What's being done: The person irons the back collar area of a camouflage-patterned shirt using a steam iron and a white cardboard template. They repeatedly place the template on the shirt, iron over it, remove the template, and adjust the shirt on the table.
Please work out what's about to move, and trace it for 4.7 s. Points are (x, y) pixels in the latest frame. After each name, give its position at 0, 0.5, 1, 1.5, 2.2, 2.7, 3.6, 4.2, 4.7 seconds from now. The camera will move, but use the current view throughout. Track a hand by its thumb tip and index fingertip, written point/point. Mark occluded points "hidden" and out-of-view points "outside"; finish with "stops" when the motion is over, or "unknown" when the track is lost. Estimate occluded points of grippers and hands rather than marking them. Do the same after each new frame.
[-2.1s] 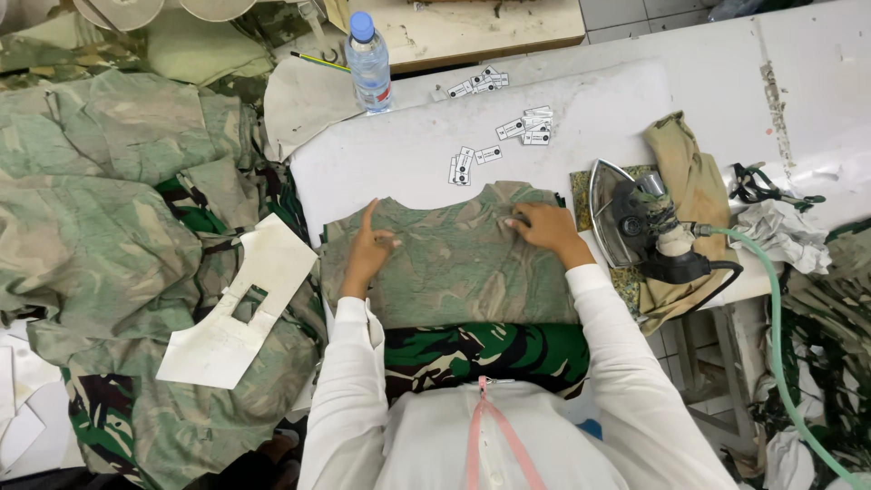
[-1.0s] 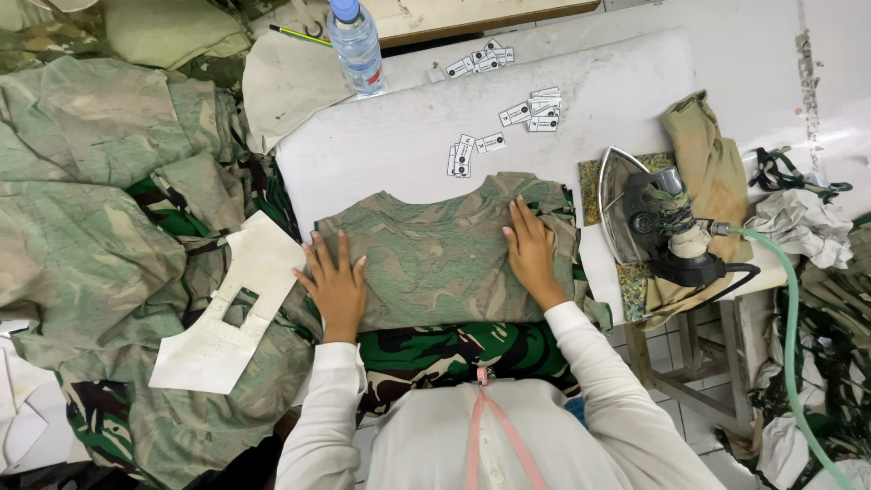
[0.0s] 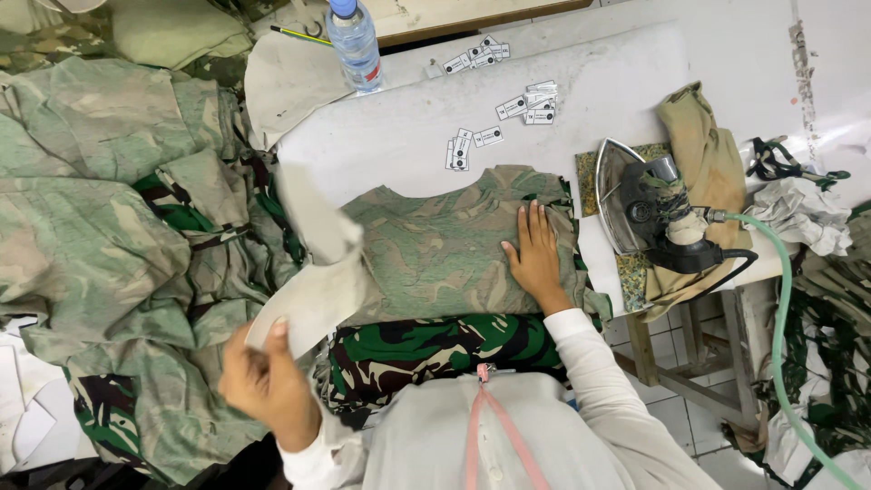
white cardboard template: (333, 272) (451, 263) (449, 254) stops
small white printed label: hidden hidden hidden hidden hidden hidden hidden (493, 160) (448, 260)
left hand: (275, 319)/(265, 313) (382, 258)/(375, 256) (399, 260)/(390, 233) (436, 285)/(408, 243) (433, 283)/(407, 242) (428, 281)/(409, 244) (430, 286)/(427, 248) stops
right hand: (504, 243)/(521, 210) (541, 240)/(545, 218) (486, 251)/(488, 219) (482, 251)/(485, 220) (485, 244)/(486, 219) (488, 245)/(488, 221) (479, 164)/(483, 150) (481, 165)/(480, 164) (458, 253)/(457, 250)

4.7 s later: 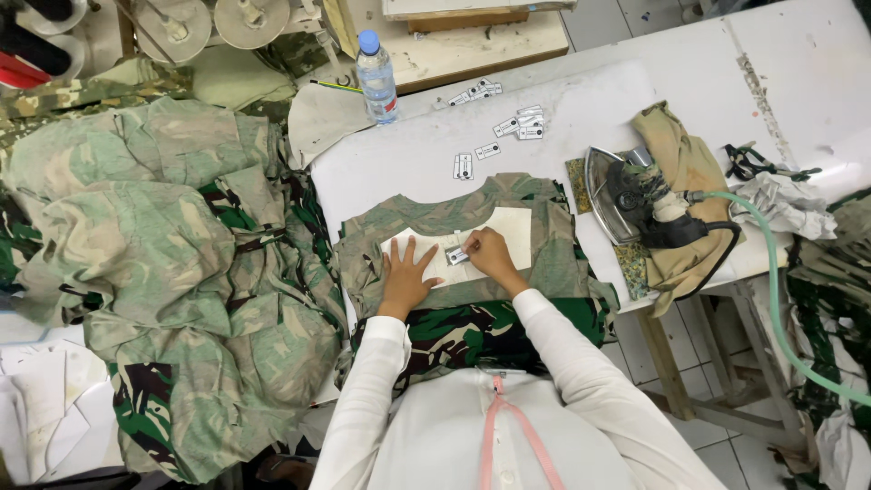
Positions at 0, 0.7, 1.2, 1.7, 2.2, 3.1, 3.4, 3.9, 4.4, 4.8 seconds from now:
white cardboard template: (457, 253) (458, 253) (460, 256) (461, 256) (454, 258) (356, 271) (286, 302) stops
steam iron with green hose: (640, 201) (640, 201) (640, 201) (612, 212) (495, 251) (618, 222) (656, 207) stops
left hand: (442, 281)/(436, 248) (442, 280)/(450, 258) (441, 280)/(451, 257) (442, 280)/(451, 260) (442, 281)/(445, 255) (310, 319)/(271, 308) (374, 343)/(370, 324) (420, 338)/(423, 340) (409, 312)/(409, 319) (436, 310)/(429, 322)
right hand: (467, 250)/(465, 248) (467, 255)/(480, 243) (491, 239)/(503, 221) (604, 196)/(619, 172) (467, 249)/(481, 223) (593, 186)/(615, 179) (585, 233)/(597, 206) (568, 298)/(567, 300) (560, 317)/(557, 313) (482, 342)/(478, 305)

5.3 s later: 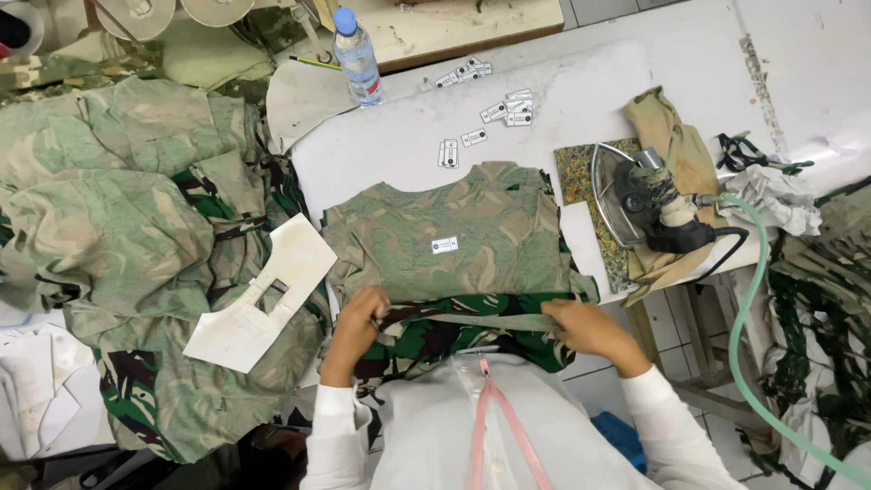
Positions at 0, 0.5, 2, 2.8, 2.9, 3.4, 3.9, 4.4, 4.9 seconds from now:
white cardboard template: (267, 294) (267, 294) (377, 225) (445, 232) stops
camouflage shirt panel: (463, 323) (449, 240) (455, 243) (443, 251) stops
left hand: (376, 307)/(374, 318) (382, 226)/(382, 216) (305, 253)/(290, 238) (416, 254)/(404, 227) (420, 260)/(405, 228) (421, 264)/(405, 227) (363, 236)/(344, 216) (421, 256)/(407, 223) (422, 257)/(408, 225)
right hand: (558, 329)/(534, 307) (503, 204)/(500, 202) (506, 220)/(508, 195) (484, 236)/(486, 216) (483, 234)/(485, 216) (479, 230)/(480, 213) stops

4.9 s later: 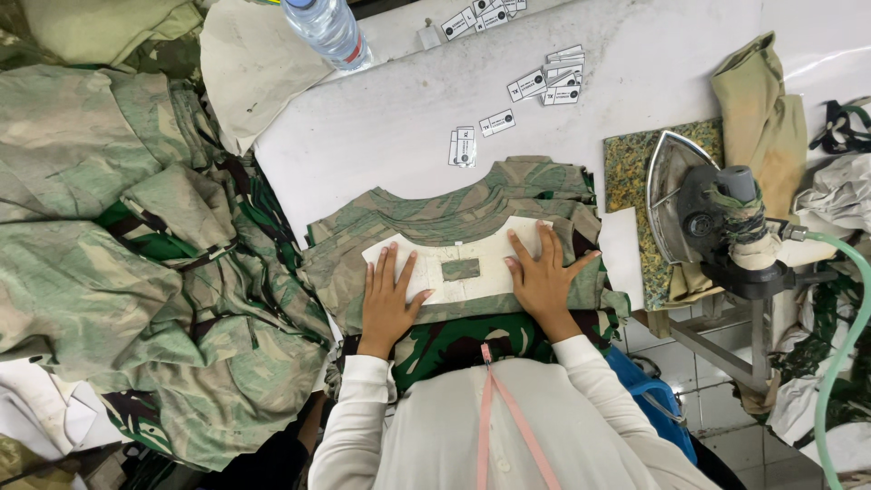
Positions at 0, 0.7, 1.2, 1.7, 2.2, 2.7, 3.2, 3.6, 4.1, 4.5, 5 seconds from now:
steam iron with green hose: (712, 218) (712, 218) (712, 218) (712, 218) (712, 218) (712, 218) (712, 218) (712, 218) (709, 216) (521, 263) (486, 284)
small white printed label: (497, 122) (497, 122) (497, 122) (497, 127) (498, 131) (487, 224) (456, 266) (457, 277) (463, 277) (461, 280) hidden
left hand: (433, 293)/(415, 254) (432, 293)/(415, 253) (436, 295)/(417, 252) (435, 295)/(433, 257) (433, 296)/(432, 258) (432, 297)/(430, 260) (430, 296)/(430, 261) (433, 300)/(446, 277) (429, 292)/(449, 271) (433, 300)/(448, 277) (432, 298)/(428, 264)
right hand: (507, 254)/(509, 233) (508, 254)/(512, 235) (512, 256)/(513, 242) (468, 157)/(466, 130) (506, 136)/(510, 123) (488, 230)/(486, 220) (457, 259)/(457, 256) (461, 266)/(477, 261) (703, 189)/(741, 174) (524, 269)/(530, 242) (458, 292)/(477, 266)

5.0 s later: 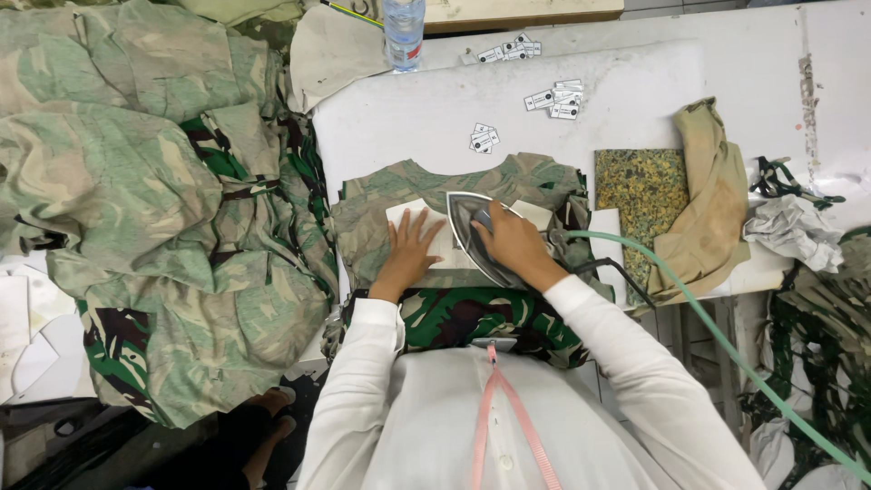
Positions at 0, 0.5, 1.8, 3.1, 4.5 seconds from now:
white cardboard template: (465, 235) (464, 229) (285, 235) stops
steam iron with green hose: (494, 241) (489, 233) (659, 198) stops
camouflage shirt panel: (467, 317) (467, 317) (475, 312) (467, 236) (472, 237)
left hand: (442, 256)/(444, 223) (409, 242)/(372, 219) (422, 312)/(403, 305) (418, 211)/(401, 197) (457, 226)/(440, 199)
right hand: (475, 226)/(493, 211) (472, 213)/(490, 196) (566, 310)/(562, 297) (517, 203)/(510, 191) (497, 225)/(495, 198)

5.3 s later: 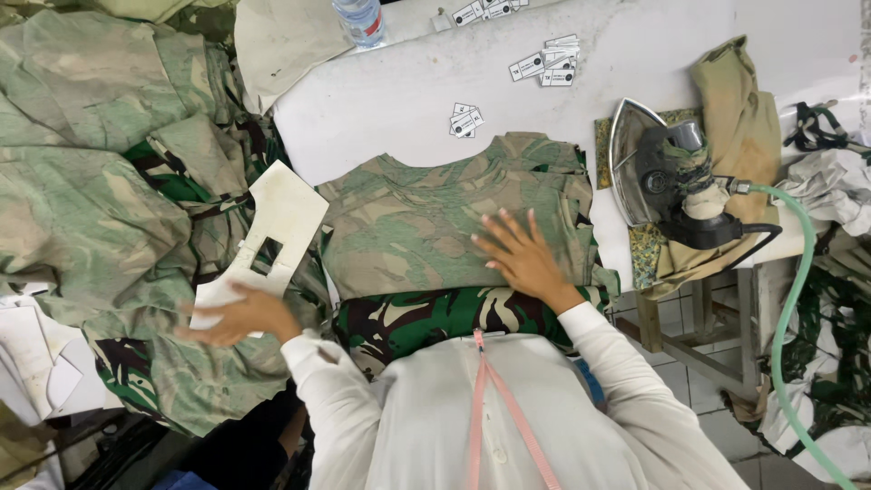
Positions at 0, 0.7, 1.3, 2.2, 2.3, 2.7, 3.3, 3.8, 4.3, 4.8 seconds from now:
white cardboard template: (263, 255) (346, 283) (452, 230) stops
left hand: (234, 280)/(198, 299) (258, 324)/(242, 319) (409, 235)/(400, 205) (424, 252)/(412, 218) (423, 252)/(412, 218) (429, 255)/(412, 217) stops
right hand: (486, 263)/(472, 238) (536, 219)/(562, 188) (497, 227)/(500, 197) stops

